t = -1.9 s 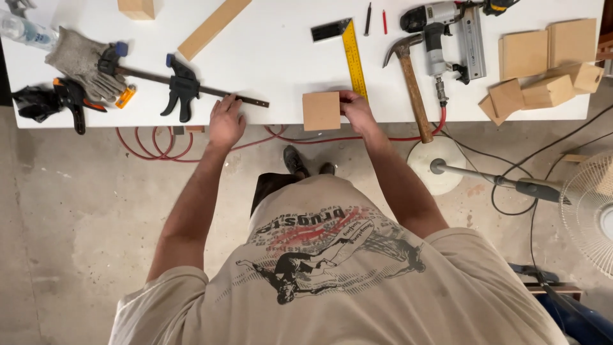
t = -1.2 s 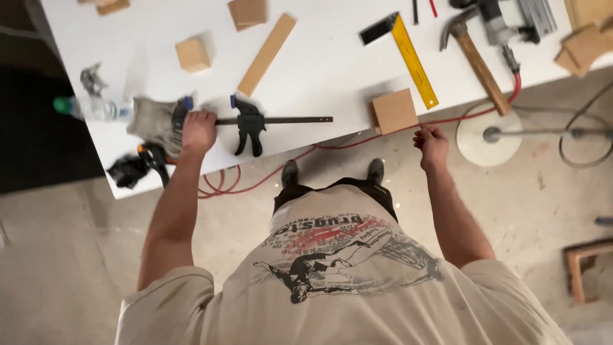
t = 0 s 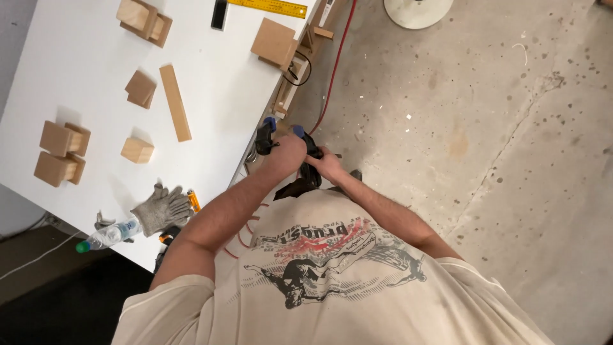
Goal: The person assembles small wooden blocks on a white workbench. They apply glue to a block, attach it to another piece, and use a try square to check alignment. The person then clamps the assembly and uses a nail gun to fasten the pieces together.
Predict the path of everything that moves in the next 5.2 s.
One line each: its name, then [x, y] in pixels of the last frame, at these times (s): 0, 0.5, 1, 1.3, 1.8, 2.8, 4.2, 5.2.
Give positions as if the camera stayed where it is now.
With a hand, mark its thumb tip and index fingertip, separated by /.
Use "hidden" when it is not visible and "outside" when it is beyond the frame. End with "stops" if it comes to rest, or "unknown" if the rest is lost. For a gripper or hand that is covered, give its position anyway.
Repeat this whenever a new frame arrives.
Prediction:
black bar clamp with blue pads: [305, 149] [291, 118] [272, 98] [274, 94] [277, 80] [271, 77] [274, 78] [276, 79]
left hand: [289, 145]/[280, 145] [300, 116]/[287, 94] [247, 76]/[254, 58] [257, 65]/[262, 47] [261, 40]/[262, 31] [275, 24]/[262, 22] [276, 26]/[268, 28] [278, 24]/[271, 26]
right hand: [299, 155]/[317, 148] [287, 122]/[292, 138] [276, 105]/[291, 105] [279, 104]/[292, 105] [278, 88]/[291, 91] [273, 92]/[286, 82] [277, 94]/[289, 85] [277, 98]/[284, 104]

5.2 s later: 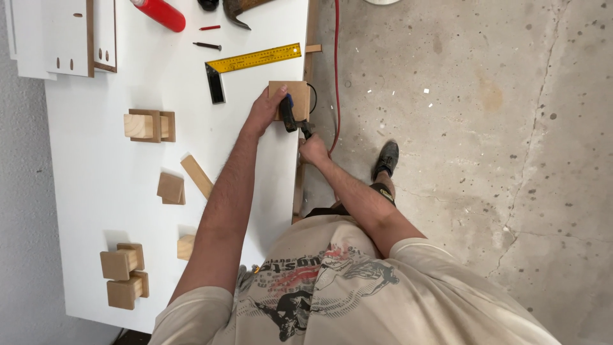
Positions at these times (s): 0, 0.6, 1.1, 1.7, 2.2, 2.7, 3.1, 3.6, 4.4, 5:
black bar clamp with blue pads: [293, 121] [292, 121] [303, 117] [303, 117] [302, 109] [308, 117] stops
grey pneumatic nail gun: hidden hidden hidden hidden hidden outside outside outside [371, 72] [363, 76]
wooden block assembly with square MDF plates: [289, 100] [287, 99] [289, 96] [300, 91] [300, 89] [301, 94] stops
left hand: [293, 82]/[280, 81] [291, 83]/[280, 82] [289, 79]/[278, 81] [281, 107]/[286, 117] [304, 109]/[302, 114] [340, 123]/[343, 126] [359, 100]/[362, 103] [373, 81]/[376, 84] [331, 97]/[334, 91] [326, 89]/[329, 84]
right hand: [301, 139]/[309, 141] [300, 138]/[308, 145] [321, 121]/[329, 114] [287, 79]/[289, 72] [291, 80]/[292, 72] outside outside outside [382, 80]/[406, 87] [370, 83]/[394, 91]

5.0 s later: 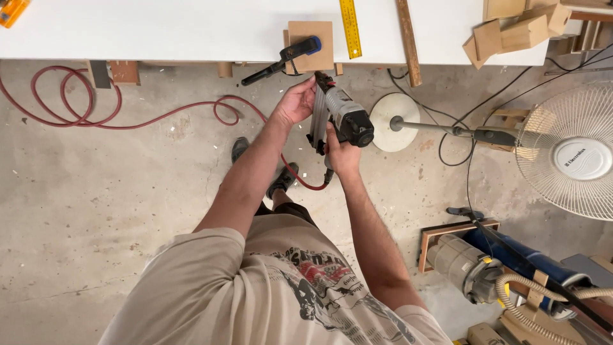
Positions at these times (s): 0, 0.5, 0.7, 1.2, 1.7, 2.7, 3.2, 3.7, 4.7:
grey pneumatic nail gun: [337, 115] [335, 110] [333, 107] [334, 108] [335, 107] [312, 111] [312, 107] [311, 107] [405, 106]
left hand: [313, 77]/[318, 79] [307, 77]/[313, 80] [306, 79]/[311, 82] [308, 77]/[315, 79] [310, 75]/[319, 76] [298, 77]/[306, 79] [297, 75]/[304, 77] [297, 74]/[305, 77] [287, 118]/[286, 119]
right hand: [331, 123]/[325, 148] [329, 116]/[323, 141] [328, 116]/[322, 141] [327, 113]/[322, 139] [327, 113]/[322, 138] [307, 113]/[303, 138] [307, 110]/[303, 135] [305, 108]/[300, 133] [387, 121]/[392, 114]

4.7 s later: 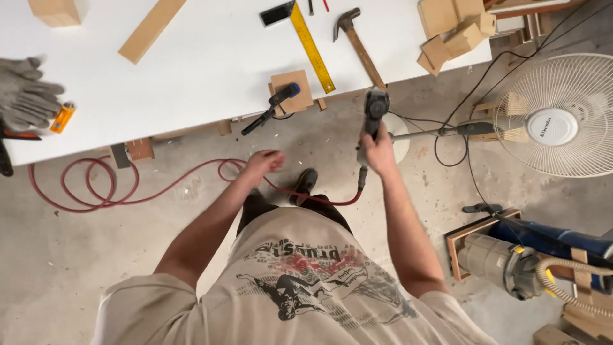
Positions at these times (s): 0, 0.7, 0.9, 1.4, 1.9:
grey pneumatic nail gun: [374, 117] [382, 2] outside [380, 12] hidden
left hand: [283, 152]/[282, 155] [276, 115]/[270, 102] [276, 115]/[272, 106] [277, 115]/[269, 110] [272, 111]/[262, 116]
right hand: [364, 133]/[367, 128] [367, 23]/[381, 11] [368, 18]/[381, 5] [261, 144]/[259, 136] [257, 108]/[257, 114]

